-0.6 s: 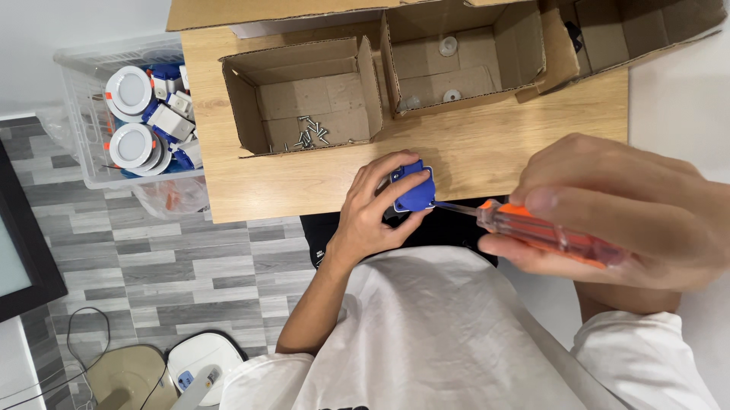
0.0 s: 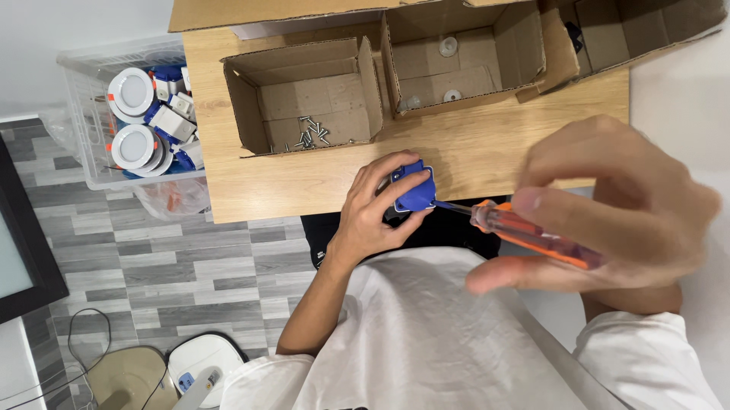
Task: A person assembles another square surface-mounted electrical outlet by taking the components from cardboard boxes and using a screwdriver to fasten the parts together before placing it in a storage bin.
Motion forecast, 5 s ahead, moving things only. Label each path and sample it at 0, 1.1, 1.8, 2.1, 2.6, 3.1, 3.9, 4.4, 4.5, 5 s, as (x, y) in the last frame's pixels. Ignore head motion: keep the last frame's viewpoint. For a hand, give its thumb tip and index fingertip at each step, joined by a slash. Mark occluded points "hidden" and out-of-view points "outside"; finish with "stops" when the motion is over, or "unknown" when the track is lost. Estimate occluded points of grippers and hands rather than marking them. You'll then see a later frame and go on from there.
orange-handled screwdriver: (519, 228) (509, 232) (512, 238) (506, 231) (508, 226) (499, 226) (496, 233) (500, 235) (499, 234) (503, 228)
right hand: (468, 284)/(532, 205) (460, 274)/(509, 220) (441, 256)/(505, 210) (437, 276)/(514, 219) (516, 266)/(491, 214) (433, 248)/(511, 216) (511, 212)/(487, 228) (504, 224)/(469, 224) (490, 226)/(490, 235) (460, 257)/(532, 215)

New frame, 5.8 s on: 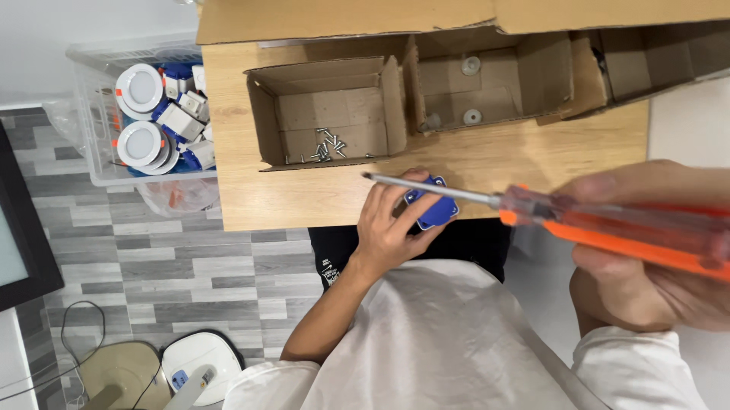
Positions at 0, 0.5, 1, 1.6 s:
orange-handled screwdriver: (565, 218) (408, 122) (411, 116) (528, 168)
small silver screw: hidden hidden (295, 120) (352, 157)
left hand: (453, 211)/(440, 190) (448, 208)/(441, 185) (447, 209)/(442, 184) (446, 243)/(408, 192)
right hand: (591, 237)/(577, 184) (430, 138)/(470, 119) (438, 128)/(487, 94) (602, 184)/(667, 170)

